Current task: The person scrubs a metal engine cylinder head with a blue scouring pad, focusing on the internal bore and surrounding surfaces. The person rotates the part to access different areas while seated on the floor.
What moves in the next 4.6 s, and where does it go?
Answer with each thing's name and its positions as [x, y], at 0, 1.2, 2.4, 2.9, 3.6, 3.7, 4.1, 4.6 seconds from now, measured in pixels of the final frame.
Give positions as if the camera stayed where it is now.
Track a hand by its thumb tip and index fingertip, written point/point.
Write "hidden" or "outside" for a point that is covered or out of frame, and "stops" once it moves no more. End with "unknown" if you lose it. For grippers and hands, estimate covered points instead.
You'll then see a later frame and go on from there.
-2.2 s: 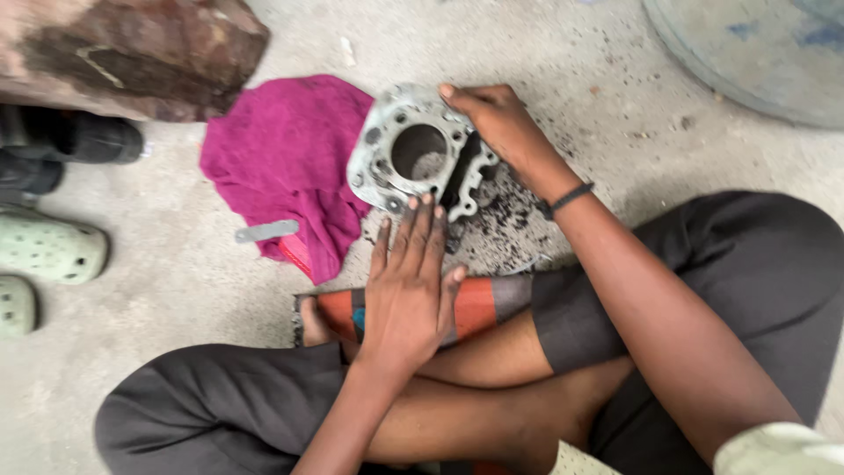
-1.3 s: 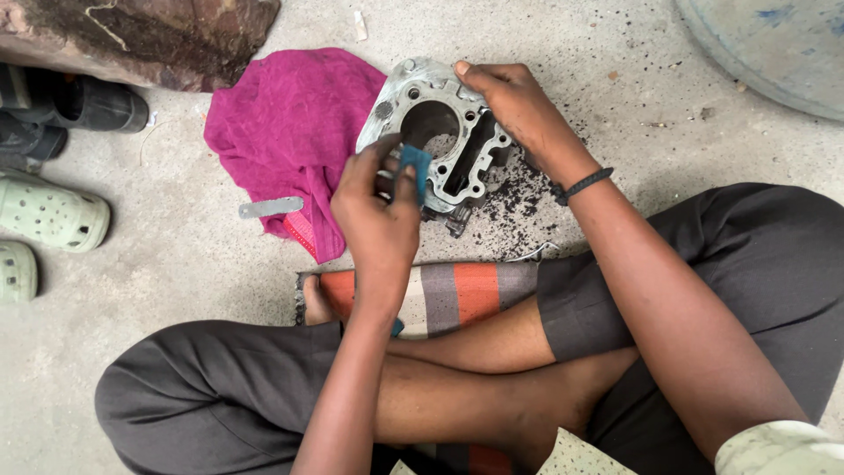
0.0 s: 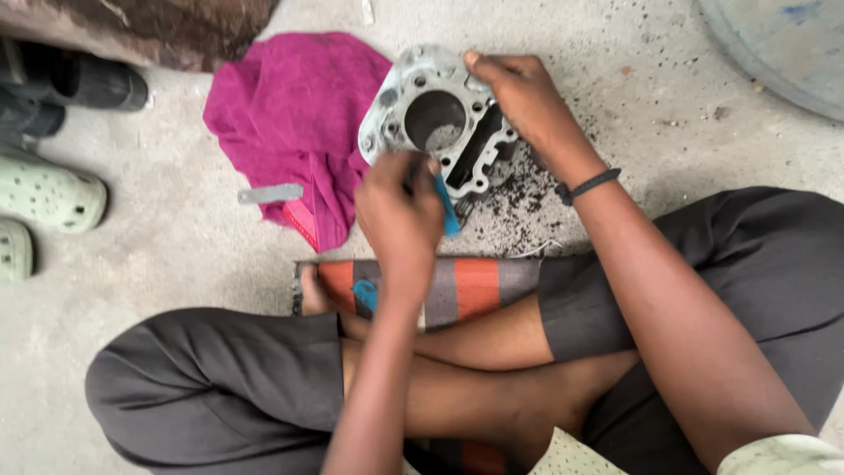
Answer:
metal engine cylinder head: [438, 125] [433, 121] [435, 116] [430, 117] stops
blue scouring pad: [446, 206] [390, 239] [437, 282] stops
blue scouring pad: [367, 294] [367, 294] [389, 155] [377, 137] [398, 154] stops
left hand: [424, 166]/[422, 161] [391, 183]/[380, 183] [413, 151]/[397, 142] [402, 139]/[396, 142] [419, 154]/[407, 160] [410, 146]/[399, 154] [408, 154]/[398, 161] [414, 155]/[403, 161]
right hand: [469, 57]/[463, 65] [465, 55]/[461, 74] [462, 53]/[460, 72] [453, 55]/[455, 81] [457, 44]/[454, 57] [454, 53]/[454, 71] [452, 51]/[456, 71] [454, 52]/[462, 76]

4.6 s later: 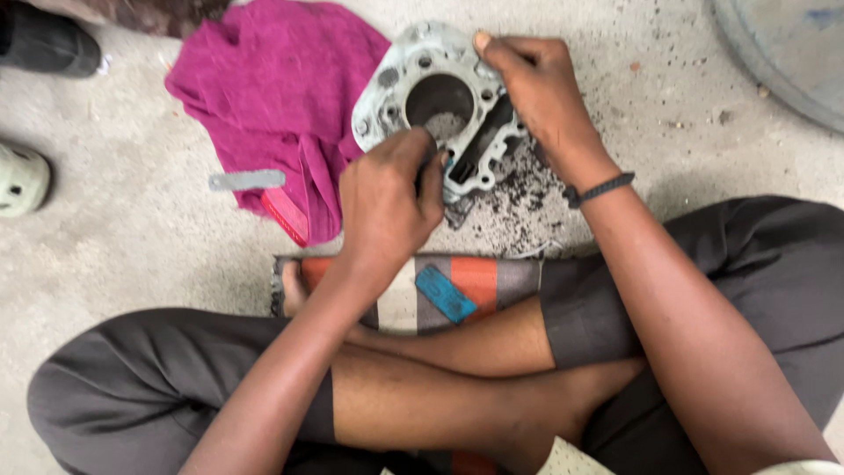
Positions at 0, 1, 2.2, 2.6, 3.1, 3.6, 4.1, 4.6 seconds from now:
left hand: [436, 157]/[424, 163] [434, 143]/[426, 147] [400, 121]/[398, 128] [403, 143]/[406, 143] [403, 139]/[406, 143] [405, 131]/[403, 134] [400, 125]/[397, 132] [394, 133]/[392, 134]
right hand: [482, 44]/[482, 71] [483, 40]/[487, 74] [490, 44]/[489, 74] [488, 38]/[489, 77] [492, 37]/[521, 95] [493, 46]/[506, 89] [493, 42]/[515, 93] [493, 43]/[499, 83]

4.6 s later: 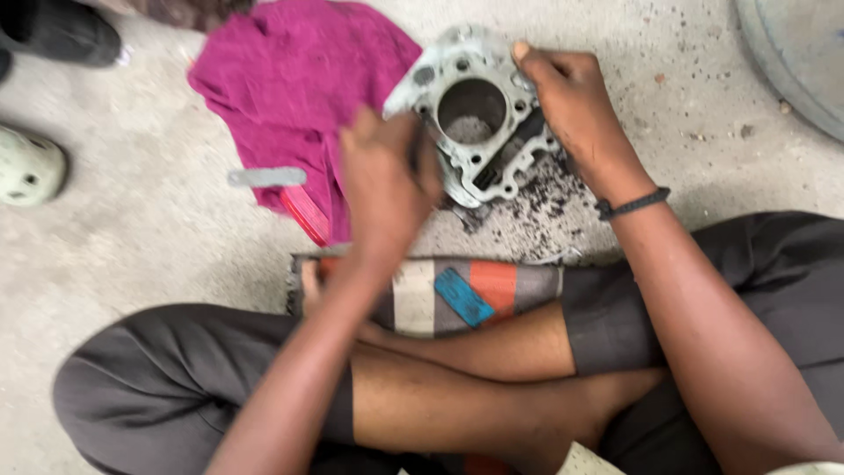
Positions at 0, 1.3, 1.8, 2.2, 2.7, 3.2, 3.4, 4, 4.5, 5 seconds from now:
blue scouring pad: hidden [416, 137] [408, 140] hidden hidden hidden hidden hidden [344, 126] [381, 127]
left hand: [418, 136]/[416, 138] [424, 138]/[421, 144] [422, 137]/[414, 143] [432, 148]/[433, 153] [430, 145]/[431, 150] [422, 143]/[427, 144] [432, 152]/[429, 151] [422, 126]/[415, 126] [355, 102]/[337, 121] [386, 109]/[375, 119]
right hand: [518, 51]/[520, 90] [518, 56]/[514, 86] [517, 56]/[509, 75] [512, 53]/[509, 80] [510, 50]/[507, 80] [511, 46]/[507, 76] [508, 44]/[511, 78] [507, 47]/[504, 60] [513, 49]/[511, 77] [502, 49]/[497, 67]

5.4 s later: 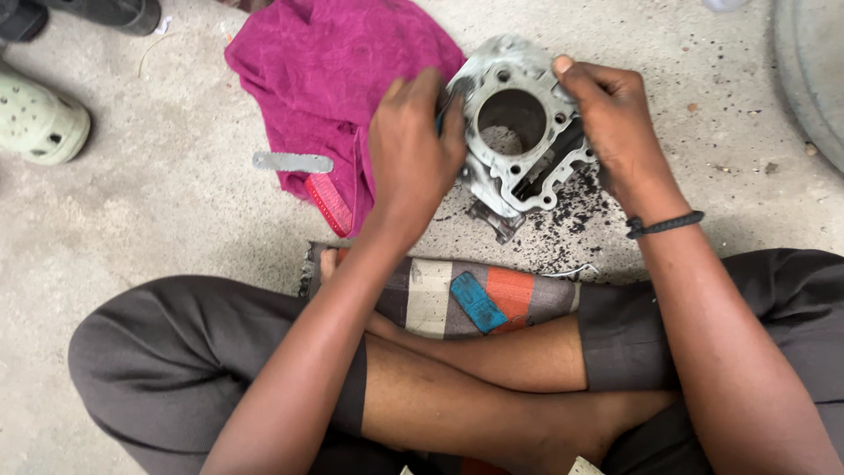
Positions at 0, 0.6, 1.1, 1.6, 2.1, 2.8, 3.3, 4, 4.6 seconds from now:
blue scouring pad: [443, 113] [419, 59] [462, 73] [466, 60] [446, 43] hidden hidden hidden [479, 73]
left hand: [448, 98]/[434, 104] [417, 68]/[419, 49] [463, 118]/[456, 100] [444, 121]/[458, 95] [444, 103]/[443, 65] [462, 117]/[456, 101] [464, 95]/[455, 92] [462, 95]/[464, 85] [451, 103]/[488, 82]
right hand: [559, 65]/[547, 85] [564, 64]/[548, 85] [559, 62]/[547, 93] [559, 62]/[548, 94] [561, 66]/[547, 76] [565, 69]/[560, 96] [573, 70]/[557, 97] [569, 71]/[554, 87] [569, 71]/[556, 89]

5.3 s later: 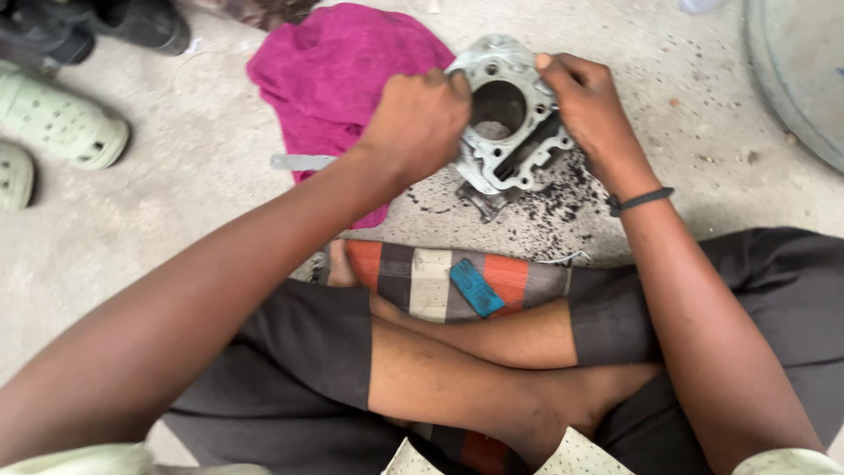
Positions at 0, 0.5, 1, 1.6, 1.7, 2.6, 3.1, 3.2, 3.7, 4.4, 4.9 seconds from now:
metal engine cylinder head: [498, 113] [463, 130] [463, 127] [465, 122] [469, 120] [468, 124] [473, 120] stops
blue scouring pad: [422, 115] [399, 142] [385, 101] [383, 100] [383, 98] [410, 86] [419, 101] [418, 92] [417, 110] [405, 97] [400, 91]
left hand: [444, 112]/[445, 100] [407, 98]/[405, 105] [406, 101]/[404, 98] [402, 96]/[397, 93] [406, 93]/[401, 93] [409, 88]/[403, 87] [412, 100]/[412, 102] [418, 89]/[418, 88] [416, 107]/[414, 106] [414, 92]/[416, 91] [406, 89]/[394, 74]
right hand: [540, 62]/[534, 89] [415, 121]/[444, 91] [425, 114]/[432, 100] [421, 116]/[430, 95] [422, 107]/[440, 93] [489, 98]/[511, 76] [489, 94]/[512, 66] [488, 100]/[510, 73] [490, 92]/[514, 62] [487, 95]/[512, 59] [484, 98]/[508, 64]

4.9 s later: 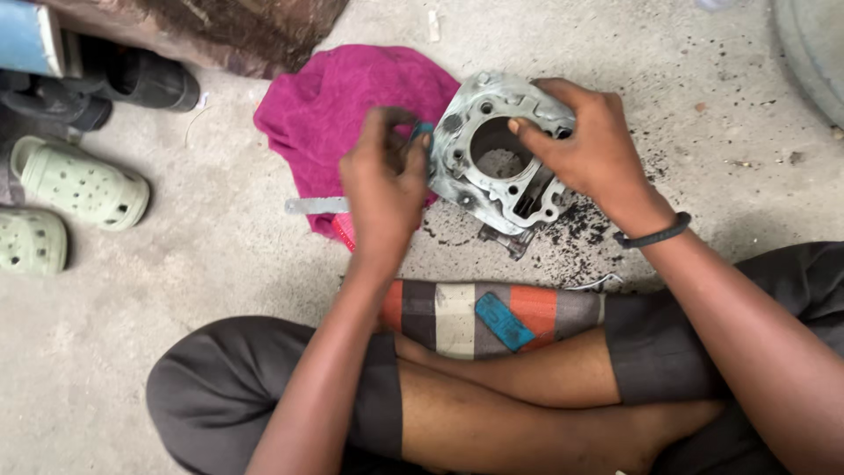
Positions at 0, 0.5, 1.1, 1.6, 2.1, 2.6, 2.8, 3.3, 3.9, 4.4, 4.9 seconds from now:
blue scouring pad: [419, 137] [428, 142] [411, 166] [425, 159] [424, 156] [420, 169] [424, 155] [420, 169] [425, 170] [467, 173] [459, 179]
left hand: [426, 134]/[412, 120] [436, 134]/[422, 130] [439, 147]/[430, 143] [433, 156]/[424, 165] [433, 148]/[424, 155] [426, 156]/[415, 165] [429, 153]/[418, 160] [432, 153]/[426, 158] [433, 154]/[428, 160] [448, 177]/[452, 153] [465, 222]/[461, 173]

